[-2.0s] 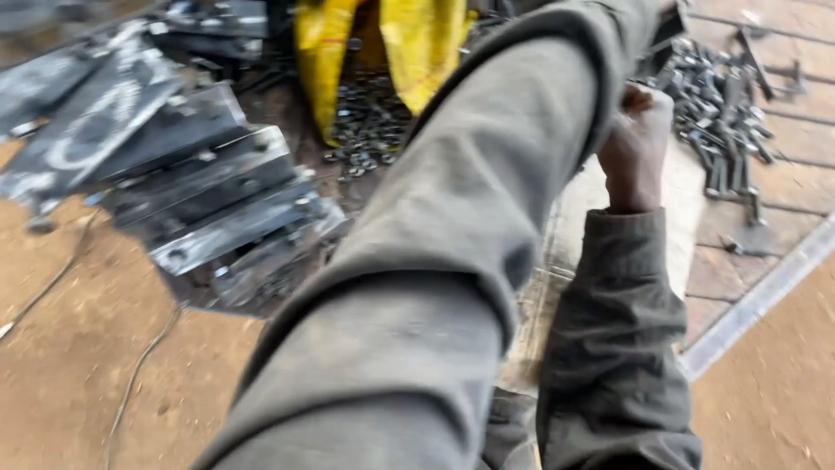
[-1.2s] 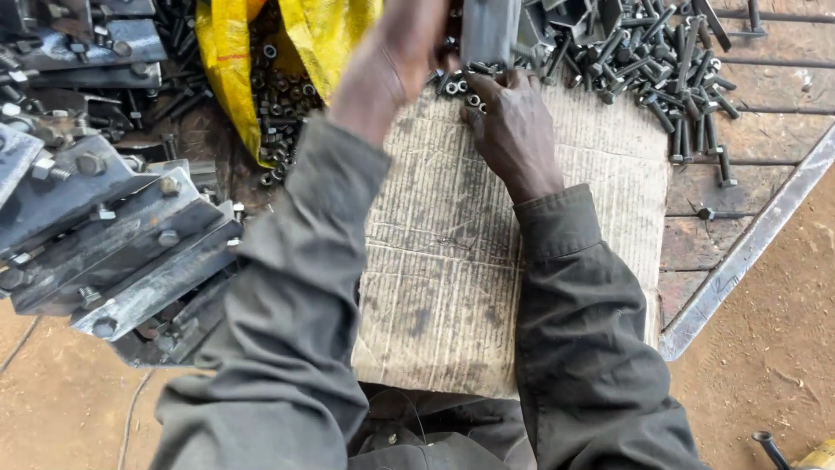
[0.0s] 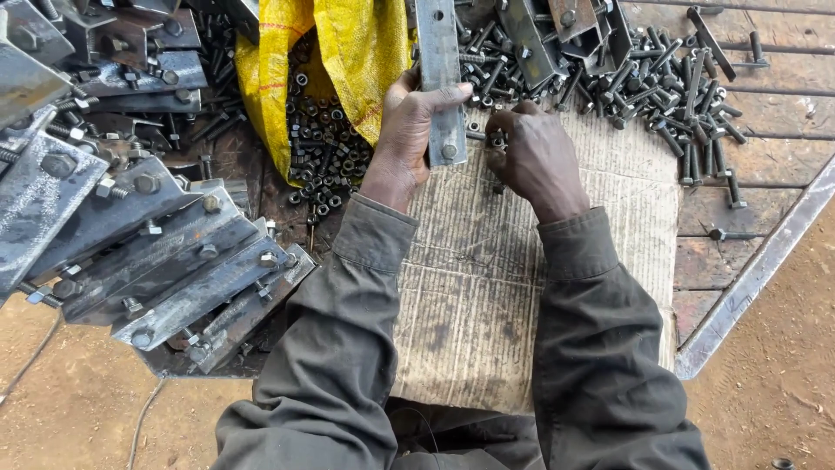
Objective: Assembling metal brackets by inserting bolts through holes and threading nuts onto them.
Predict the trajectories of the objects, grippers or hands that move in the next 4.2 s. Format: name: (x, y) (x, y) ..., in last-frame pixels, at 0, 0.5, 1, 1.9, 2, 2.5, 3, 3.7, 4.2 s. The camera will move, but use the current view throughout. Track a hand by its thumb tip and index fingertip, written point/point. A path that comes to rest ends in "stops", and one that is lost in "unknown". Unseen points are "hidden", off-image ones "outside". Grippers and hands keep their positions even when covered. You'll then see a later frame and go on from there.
grey steel angle bracket with bolts: (441, 78) (423, 76) (426, 83) (430, 88) (437, 90) (437, 95) (468, 99) (470, 124) (451, 118)
steel hex nut: hidden hidden hidden hidden hidden hidden (539, 84) (552, 83) (522, 106)
left hand: (467, 90)/(449, 68) (441, 70)/(445, 58) (445, 73)/(448, 61) (429, 61)/(451, 69) (435, 61)/(455, 72) (430, 58)/(479, 84) (483, 86)/(472, 77) (477, 93)/(481, 92) (438, 74)/(482, 90)
right hand: (490, 153)/(489, 129) (533, 130)/(529, 120) (504, 150)/(503, 124) (516, 92)/(515, 82) (502, 107)/(506, 80) (506, 111)/(516, 115) (536, 81)/(548, 98) (559, 85)/(546, 70) (546, 105)/(542, 91)

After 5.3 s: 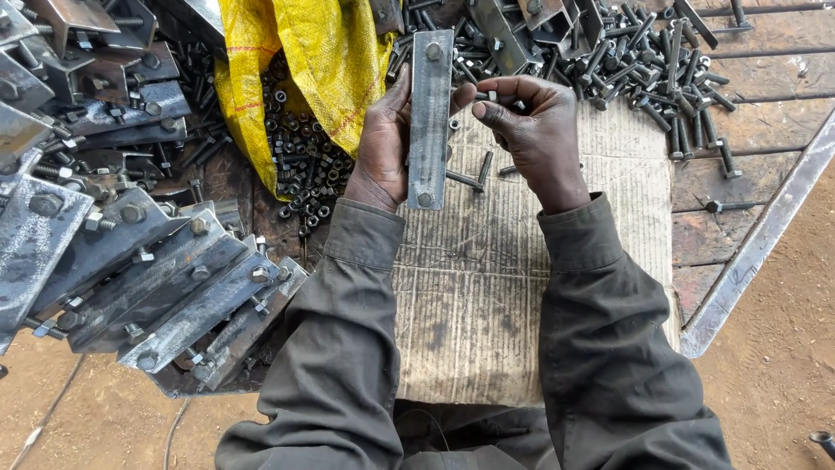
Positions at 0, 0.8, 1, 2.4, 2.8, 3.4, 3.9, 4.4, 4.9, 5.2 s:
grey steel angle bracket with bolts: (429, 119) (412, 112) (410, 112) (403, 101) (387, 99) (387, 102) (381, 102) stops
steel hex nut: (484, 97) (467, 92) (462, 93) hidden hidden hidden hidden hidden hidden hidden
steel hex nut: hidden hidden hidden (494, 93) (461, 130) (454, 133) (453, 129) (455, 128) (446, 125) (446, 126)
left hand: (405, 68)/(450, 76) (389, 71)/(425, 69) (383, 69)/(425, 70) (361, 60)/(394, 52) (335, 62)/(374, 49) (343, 61)/(385, 71) (335, 67)/(379, 69) stops
right hand: (469, 105)/(475, 90) (485, 84)/(472, 107) (479, 86)/(478, 118) (495, 97)/(481, 95) (452, 144)/(450, 126) (448, 131)/(477, 158) (444, 126)/(446, 121) (460, 106)/(456, 125) (457, 108)/(459, 147) (454, 106)/(453, 144)

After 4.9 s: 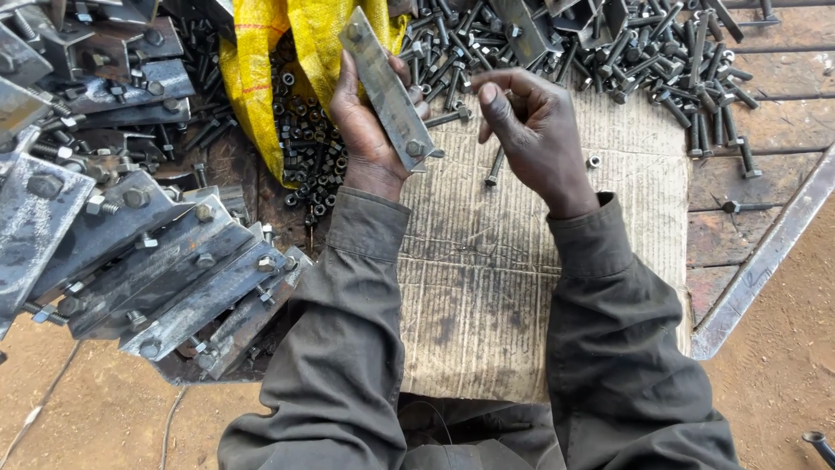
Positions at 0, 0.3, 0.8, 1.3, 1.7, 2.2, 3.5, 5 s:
grey steel angle bracket with bolts: (386, 89) (390, 88) (392, 89) (428, 85) (436, 100) (461, 109) (471, 121) (470, 121)
steel hex nut: hidden hidden hidden hidden hidden (494, 41) (469, 46) (461, 50)
steel hex nut: (465, 114) (465, 115) (459, 119) (470, 132) (477, 141) (449, 131) (464, 141) (443, 137)
steel hex nut: hidden hidden hidden hidden hidden (560, 46) (534, 62) (527, 60)
left hand: (343, 50)/(389, 52) (343, 48)/(388, 53) (347, 48)/(393, 51) (457, 54)/(446, 61) (449, 94)/(410, 40) (464, 111)/(456, 39) (479, 130)/(483, 56) (473, 133)/(486, 63)
right hand: (477, 95)/(477, 137) (475, 93)/(470, 134) (470, 100)/(464, 122) (441, 135)/(455, 155) (571, 79)/(565, 53) (557, 48)/(536, 76) (515, 70)/(536, 73) (561, 44)/(540, 64)

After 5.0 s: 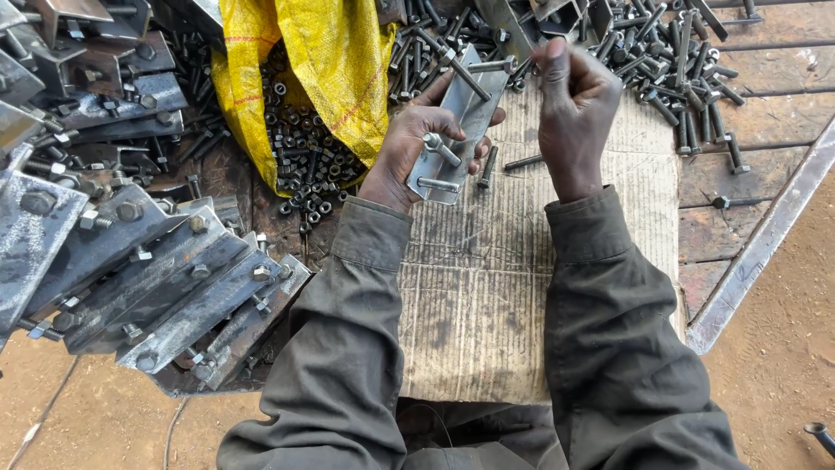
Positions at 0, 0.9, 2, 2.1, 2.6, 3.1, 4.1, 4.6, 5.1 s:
grey steel angle bracket with bolts: (458, 125) (456, 124) (428, 108) (421, 107) (412, 108) stops
steel hex nut: (446, 56) (443, 58) (391, 46) (379, 44) (365, 47) stops
steel hex nut: (432, 141) (430, 140) (433, 119) (424, 114) (416, 106) (415, 110) (396, 102) (391, 100) (399, 100)
steel hex nut: hidden hidden (540, 81) (515, 80) (452, 138) (444, 146) stops
left hand: (460, 137)/(472, 68) (460, 136)/(480, 73) (429, 106)/(415, 51) (422, 100)/(424, 59) (406, 94)/(404, 57) (409, 95)/(418, 67) (407, 93)/(424, 72) (405, 92)/(422, 67) (409, 91)/(433, 74)
right hand: (542, 48)/(524, 67) (529, 52)/(516, 67) (540, 90)/(525, 65) (523, 80)/(501, 76) (445, 154)/(433, 126) (435, 154)/(435, 129) (442, 135)/(445, 128) (442, 123)/(455, 93) (449, 130)/(452, 93)

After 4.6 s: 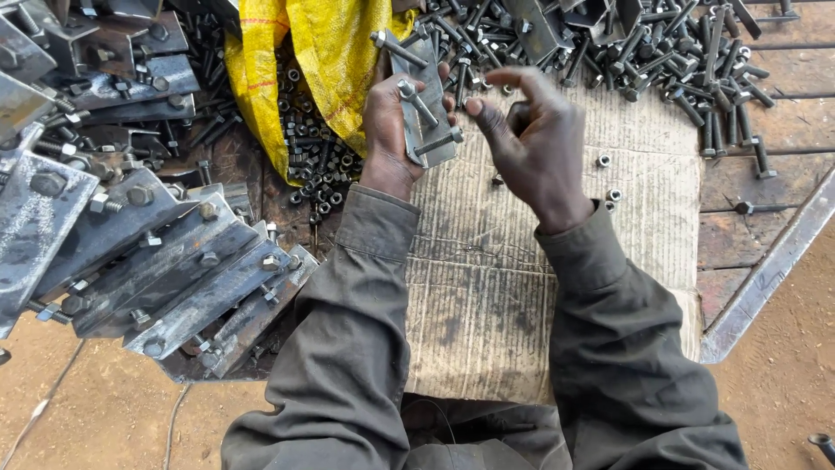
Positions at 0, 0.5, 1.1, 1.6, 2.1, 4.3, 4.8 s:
grey steel angle bracket with bolts: (423, 101) (427, 101) (422, 101) (422, 100) (425, 102) outside hidden
right hand: (461, 116)/(476, 84) (468, 123)/(473, 84) (450, 129)/(470, 70) (447, 137)/(463, 82) (448, 133)/(468, 73) (547, 147)/(547, 141) (501, 145)/(509, 127)

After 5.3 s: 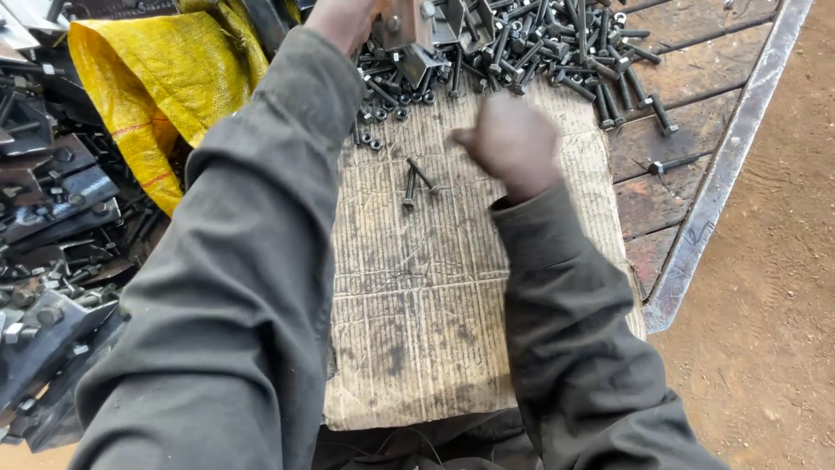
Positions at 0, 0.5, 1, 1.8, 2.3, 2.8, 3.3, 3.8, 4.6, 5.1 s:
rusty steel angle bracket with bolts: (402, 21) (374, 160) (367, 168) (364, 167) (364, 197) (351, 212) (362, 220) stops
steel hex nut: hidden hidden hidden hidden (480, 75) (387, 137) (371, 152) (368, 146) (353, 148) (360, 150)
left hand: outside (365, 129)/(359, 111) (358, 145)/(363, 132) (349, 144)/(364, 129) (345, 136)/(360, 137) (290, 136)/(330, 150) (287, 134)/(353, 148) (287, 136)/(352, 155) (277, 144)/(355, 119) (287, 135)/(373, 133)
right hand: (449, 145)/(480, 147) (520, 197)/(523, 160) (518, 193)/(505, 168) (501, 197)/(488, 184) (482, 89)/(469, 75) (387, 140)/(402, 141) (365, 154)/(394, 154) (358, 132)/(371, 155) (374, 126)/(370, 149) (365, 133)/(366, 152)

